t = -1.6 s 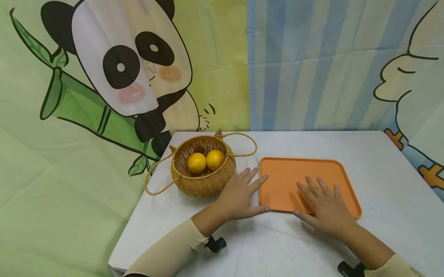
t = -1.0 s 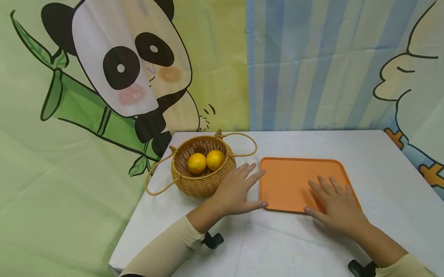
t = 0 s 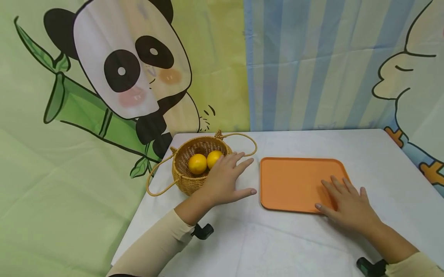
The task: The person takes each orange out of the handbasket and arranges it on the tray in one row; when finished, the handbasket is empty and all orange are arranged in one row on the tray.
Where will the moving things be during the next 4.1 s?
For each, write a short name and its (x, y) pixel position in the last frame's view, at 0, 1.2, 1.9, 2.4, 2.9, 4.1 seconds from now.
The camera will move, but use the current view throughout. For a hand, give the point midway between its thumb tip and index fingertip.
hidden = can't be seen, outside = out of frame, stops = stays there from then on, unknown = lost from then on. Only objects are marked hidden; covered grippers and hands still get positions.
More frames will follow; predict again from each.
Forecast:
left hand: (253, 176) (230, 160) (223, 153) (220, 151) (217, 149) (216, 146)
right hand: (319, 194) (330, 195) stops

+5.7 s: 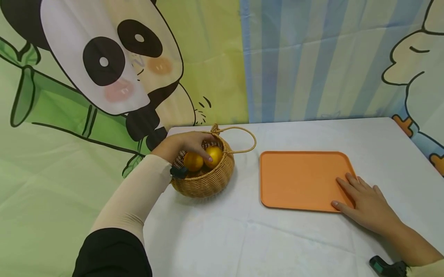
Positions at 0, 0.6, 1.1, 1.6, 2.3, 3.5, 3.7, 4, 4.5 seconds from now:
orange: (214, 157) (214, 157) (214, 157) (214, 156) (214, 157) (208, 154) (207, 153) (207, 149) (213, 140)
left hand: (214, 152) (218, 155) (218, 157) (217, 158) (217, 159) (210, 155) (209, 151) (209, 148) (214, 139)

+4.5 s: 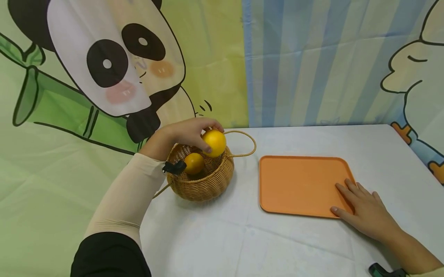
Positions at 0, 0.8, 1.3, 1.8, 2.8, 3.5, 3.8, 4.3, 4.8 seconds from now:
orange: (214, 143) (226, 138) (236, 139) (246, 143) (262, 150) (273, 149) (276, 149) (282, 153) (285, 157)
left hand: (215, 142) (227, 137) (237, 137) (247, 141) (263, 149) (275, 148) (278, 149) (284, 152) (288, 156)

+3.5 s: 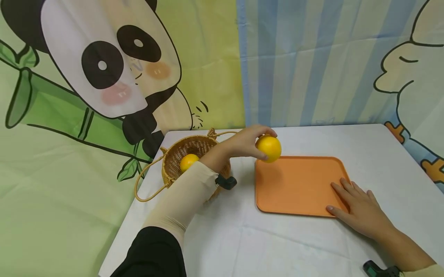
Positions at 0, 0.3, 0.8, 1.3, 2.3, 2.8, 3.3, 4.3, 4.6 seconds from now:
orange: (268, 148) (272, 149) (277, 153) (281, 157) (280, 161) stops
left hand: (270, 148) (273, 149) (280, 152) (283, 156) (283, 160) stops

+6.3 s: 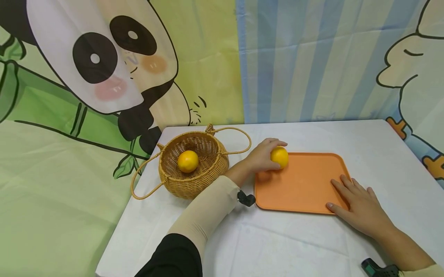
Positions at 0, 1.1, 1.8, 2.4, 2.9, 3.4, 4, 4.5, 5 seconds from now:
left hand: (283, 156) (290, 149) (284, 140) (274, 137) (267, 133) (258, 129) (245, 125) (237, 122) (227, 124)

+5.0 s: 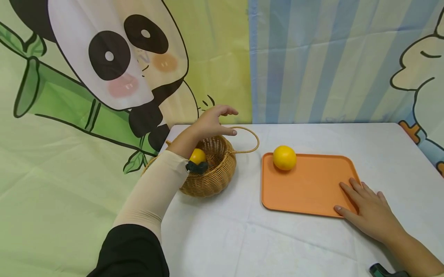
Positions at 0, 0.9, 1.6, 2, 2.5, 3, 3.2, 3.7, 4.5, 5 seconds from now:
left hand: (236, 123) (220, 129) (213, 139) (212, 147) (210, 153) (208, 156) (208, 156) (206, 159) (203, 162) (203, 162)

